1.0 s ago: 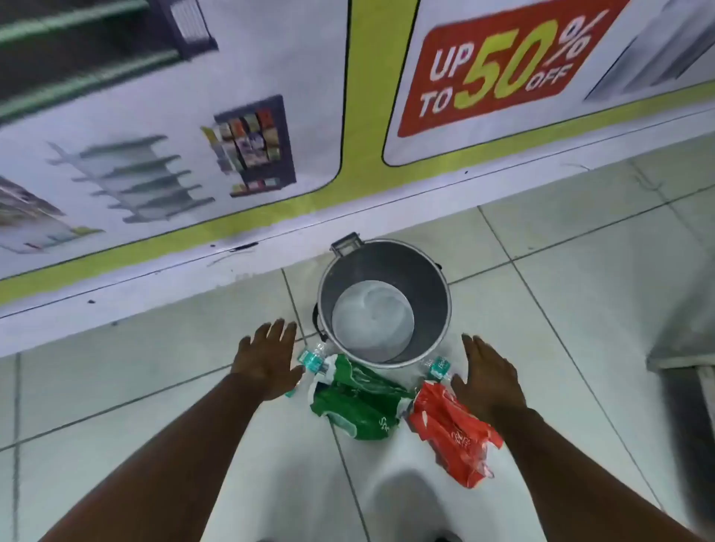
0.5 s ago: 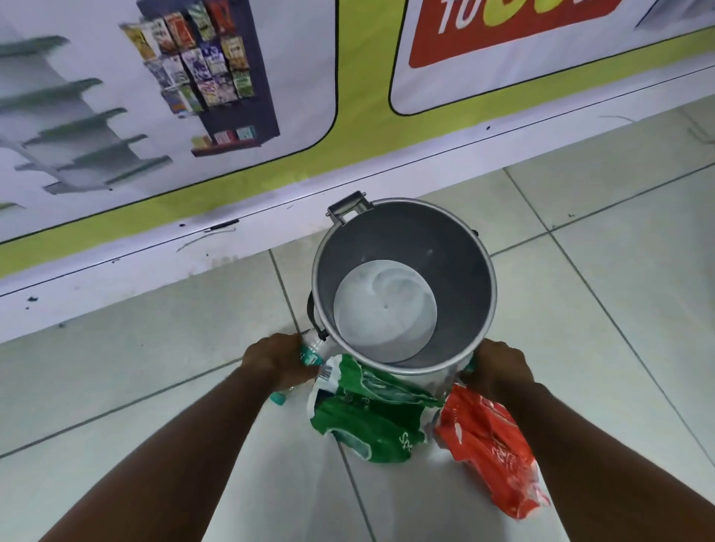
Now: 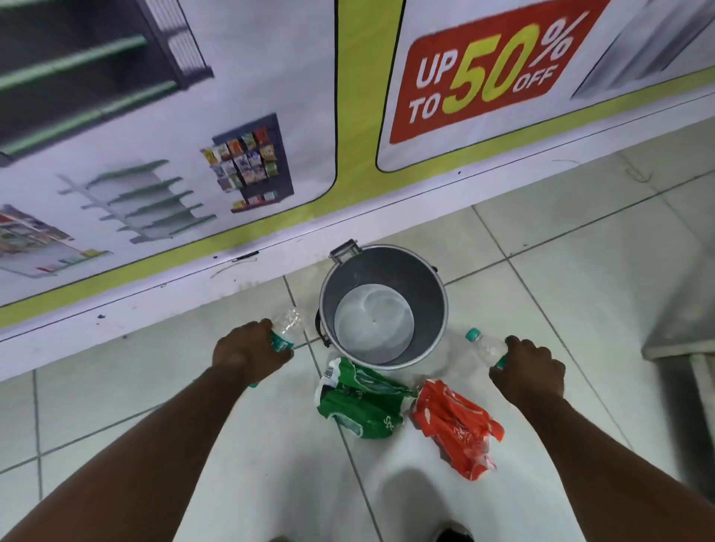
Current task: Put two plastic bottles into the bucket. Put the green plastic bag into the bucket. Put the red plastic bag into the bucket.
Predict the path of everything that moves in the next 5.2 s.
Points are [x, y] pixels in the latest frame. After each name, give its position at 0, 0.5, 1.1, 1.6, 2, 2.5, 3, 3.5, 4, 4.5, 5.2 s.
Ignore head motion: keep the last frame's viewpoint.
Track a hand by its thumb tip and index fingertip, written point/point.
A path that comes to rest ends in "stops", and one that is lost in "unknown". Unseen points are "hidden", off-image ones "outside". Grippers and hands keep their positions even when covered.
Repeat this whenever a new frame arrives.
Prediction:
clear plastic bottle with teal label: [280, 338] [300, 294] [345, 305] [379, 288] [356, 310] [356, 310] [356, 310] [356, 310] hidden hidden hidden
clear plastic bottle with teal label: [495, 353] [433, 291] [392, 318] stops
green and white plastic bag: [362, 400] [362, 400] [362, 400] [362, 400] [362, 400] [347, 396] [340, 410] [401, 306] [360, 312] stops
red plastic bag: [457, 427] [457, 427] [457, 427] [457, 427] [457, 427] [457, 427] [457, 427] [457, 427] [457, 427] [457, 427] [474, 388]
left hand: [293, 350]/[271, 334] [310, 315]/[280, 289] [352, 328]/[329, 301] [401, 308]/[365, 253] [353, 343]/[339, 274] [286, 402]/[283, 350] [269, 402]/[265, 354] [297, 342]/[289, 283] [302, 351]/[297, 297] [312, 412]/[311, 369] [284, 410]/[283, 365]
right hand: [498, 369]/[510, 351] [446, 311]/[460, 256] [456, 321]/[471, 258] [482, 328]/[496, 269] [461, 361]/[461, 316] [354, 431]/[382, 373] [360, 426]/[359, 421] [405, 346]/[415, 309] [409, 365]/[434, 307] [443, 453]/[476, 400] [475, 404]/[489, 379]

